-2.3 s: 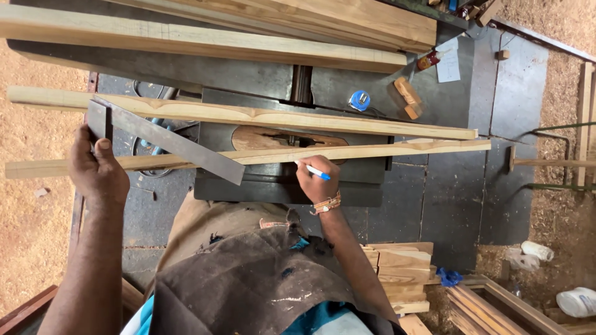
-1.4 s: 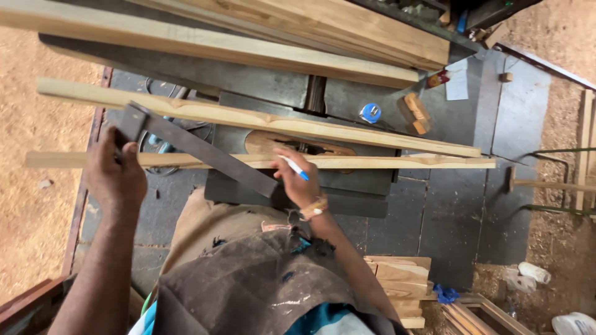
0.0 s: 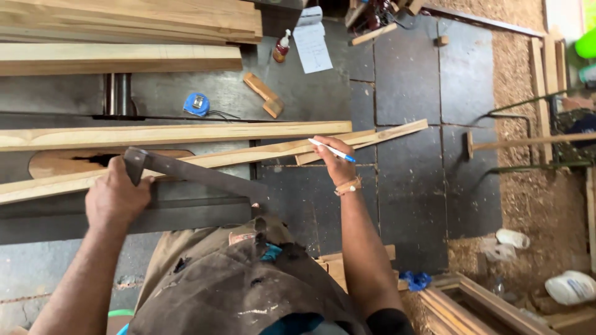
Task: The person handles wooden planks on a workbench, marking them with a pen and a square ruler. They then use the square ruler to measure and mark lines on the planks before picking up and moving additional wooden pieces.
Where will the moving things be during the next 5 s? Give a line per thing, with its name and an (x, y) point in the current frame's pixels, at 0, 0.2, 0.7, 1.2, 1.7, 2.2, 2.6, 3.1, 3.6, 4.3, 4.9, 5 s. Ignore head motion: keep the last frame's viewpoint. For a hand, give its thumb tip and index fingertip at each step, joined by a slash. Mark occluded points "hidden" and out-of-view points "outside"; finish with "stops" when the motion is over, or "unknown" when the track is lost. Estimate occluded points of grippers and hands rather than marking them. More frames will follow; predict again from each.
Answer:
metal try square: (177, 168) (183, 180) stops
white and blue pen: (332, 150) (330, 147) (330, 144) (330, 147) (332, 147) (331, 147) (332, 144) (360, 141) stops
long light wooden plank: (58, 185) (62, 187) (63, 189) (65, 188) (68, 187) (69, 189) (69, 190) (70, 190) (73, 188) (69, 191) stops
left hand: (153, 181)/(125, 171) (150, 182)/(124, 177) (151, 184)/(124, 181) (150, 184)/(124, 181) (150, 185)/(124, 180) (149, 186)/(122, 181) stops
right hand: (321, 146)/(315, 140) (312, 146)/(313, 144) (312, 143)/(313, 142) (312, 147)/(312, 147) (314, 150)/(315, 150) (313, 148)/(314, 148) (313, 146)/(314, 146) (342, 140)/(343, 140) stops

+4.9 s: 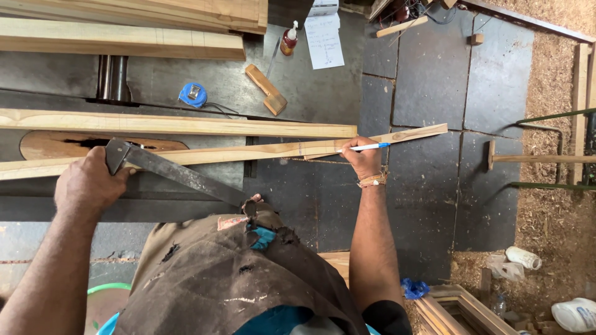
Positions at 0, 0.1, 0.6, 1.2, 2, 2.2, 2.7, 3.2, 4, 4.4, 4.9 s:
metal try square: (168, 169) (168, 170) (166, 170) (165, 169) (168, 165) (163, 164) (167, 167) outside outside (3, 151) (20, 150)
white and blue pen: (365, 147) (363, 148) (362, 147) (361, 146) (363, 142) (374, 148) (208, 183) (80, 181) (11, 183) (112, 151) (93, 146)
long light wooden plank: (44, 168) (43, 170) (41, 171) (40, 170) (42, 168) (41, 166) (51, 155) (61, 174) (59, 176) (105, 162) (94, 157)
left hand: (130, 173)/(105, 165) (129, 173)/(104, 165) (128, 173)/(103, 164) (126, 174)/(102, 166) (129, 171)/(104, 162) (129, 169)/(105, 160) (126, 166)/(117, 154) outside outside outside outside/(4, 168)
right hand: (343, 147)/(343, 148) (344, 147)/(343, 148) (343, 148)/(342, 149) (342, 143)/(341, 144) (344, 140)/(343, 141) (358, 136)/(357, 134) (192, 179)/(192, 159) (73, 185)/(59, 163) outside (91, 158)/(94, 157) (79, 157)/(82, 151)

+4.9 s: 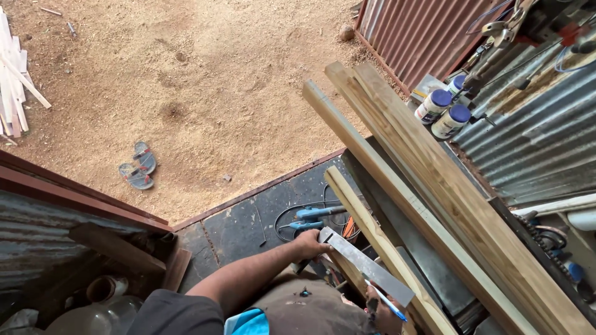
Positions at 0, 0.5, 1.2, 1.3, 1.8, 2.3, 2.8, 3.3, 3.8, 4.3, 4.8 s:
metal try square: (352, 254) (333, 250) (340, 233) (341, 233) (343, 235) (341, 228) (341, 229) (342, 236) (343, 239) (346, 245) (346, 247)
white and blue pen: (386, 300) (371, 298) (368, 288) (368, 287) (372, 287) (372, 287) (373, 287) (362, 277) (349, 262) stops
long light wooden plank: (386, 314) (391, 329) (387, 319) (388, 319) (389, 321) (390, 322) (390, 325) (385, 320) (376, 308) stops
left hand: (331, 247)/(326, 243) (316, 243)/(312, 239) (323, 243)/(317, 239) (324, 242)/(319, 238) (325, 243)/(317, 239) (324, 242)/(318, 240) (324, 242)/(319, 239) (324, 246)/(319, 242) (326, 249)/(324, 247) stops
right hand: (370, 292)/(370, 286) (357, 283)/(360, 279) (354, 277)/(356, 275) (353, 277)/(355, 275) (355, 276)/(358, 275) (356, 275)/(359, 274) (358, 275)/(361, 274) (347, 264)/(350, 263) (334, 253)/(337, 252) stops

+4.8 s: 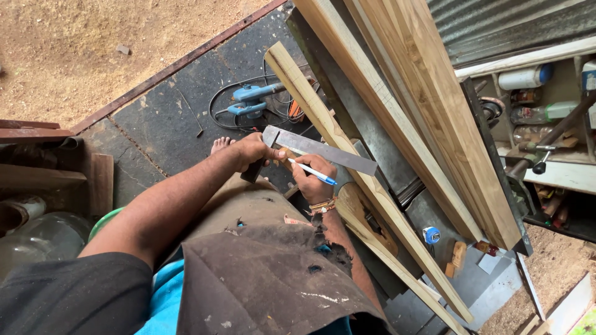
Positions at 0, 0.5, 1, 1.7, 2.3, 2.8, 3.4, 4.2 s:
metal try square: (304, 145) (303, 145) (303, 145) (305, 145) (344, 192) (392, 332) outside (401, 332)
white and blue pen: (313, 172) (312, 170) (314, 169) (319, 171) (368, 246) outside outside outside
long light wooden plank: (343, 210) (341, 209) (343, 209) (345, 209) (359, 228) (365, 235) (368, 267) (369, 256)
left hand: (284, 155)/(280, 152) (284, 154)/(281, 152) (285, 155)/(280, 152) (287, 156)/(282, 153) (323, 184)/(315, 159) (388, 275)/(404, 255) (369, 287)/(388, 268) (370, 284)/(384, 258)
right hand: (295, 163)/(299, 160) (295, 162)/(299, 160) (297, 160)/(302, 159) (302, 163)/(305, 163) (346, 244)/(381, 223) outside outside outside

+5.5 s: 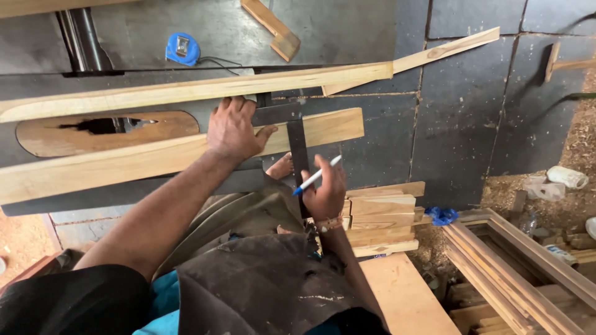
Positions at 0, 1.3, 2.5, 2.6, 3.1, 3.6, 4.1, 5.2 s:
metal try square: (297, 141) (252, 148) (250, 148) (251, 148) (249, 147) (251, 146) (251, 145) (273, 146)
white and blue pen: (318, 174) (310, 150) (270, 141) (269, 140) (286, 141) (283, 143) (268, 154) (306, 152)
long light wooden plank: (93, 169) (66, 175) (63, 175) (61, 175) (61, 174) (67, 173) (66, 170) (78, 168)
left hand: (274, 132)/(253, 109) (226, 122)/(213, 101) (223, 124)/(212, 103) (224, 124)/(212, 103) (228, 127)/(219, 100) (229, 124)/(218, 102) (230, 122)/(218, 101) (251, 122)/(249, 100)
right hand: (302, 173)/(317, 156) (301, 145)/(308, 130) (260, 134)/(258, 123) (260, 136)/(257, 124) (276, 136)/(272, 124) (273, 137)/(271, 125) (260, 149)/(259, 139) (298, 149)/(302, 130)

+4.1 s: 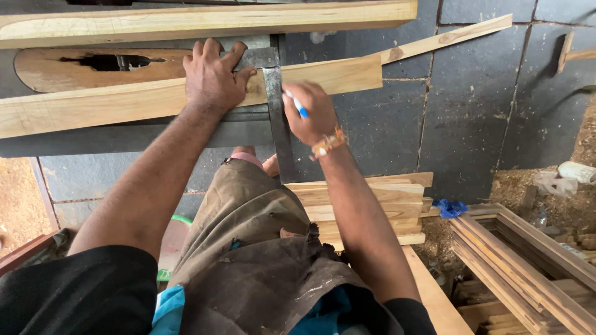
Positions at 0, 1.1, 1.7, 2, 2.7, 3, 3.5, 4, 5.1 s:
metal try square: (275, 99) (297, 100) (299, 101) (303, 101) (304, 111) (304, 107) (308, 89) (306, 103) (303, 108)
white and blue pen: (295, 103) (337, 101) (328, 123) (343, 105) (365, 85) (373, 83) (316, 106) (340, 114) (344, 108)
long light wooden plank: (84, 106) (94, 104) (94, 101) (90, 102) (80, 86) (92, 69) (116, 38) (109, 51) (93, 76)
left hand: (253, 72)/(242, 47) (275, 73)/(273, 49) (277, 73)/(275, 49) (282, 77)/(279, 51) (286, 84)/(285, 59) (288, 83)/(288, 57) stops
right hand: (287, 98)/(286, 87) (329, 95)/(332, 77) (319, 111)/(317, 103) (336, 100)/(343, 79) (349, 82)/(370, 66) (350, 81)/(376, 66) (289, 104)/(314, 89) (333, 104)/(339, 96) (339, 99)/(339, 85)

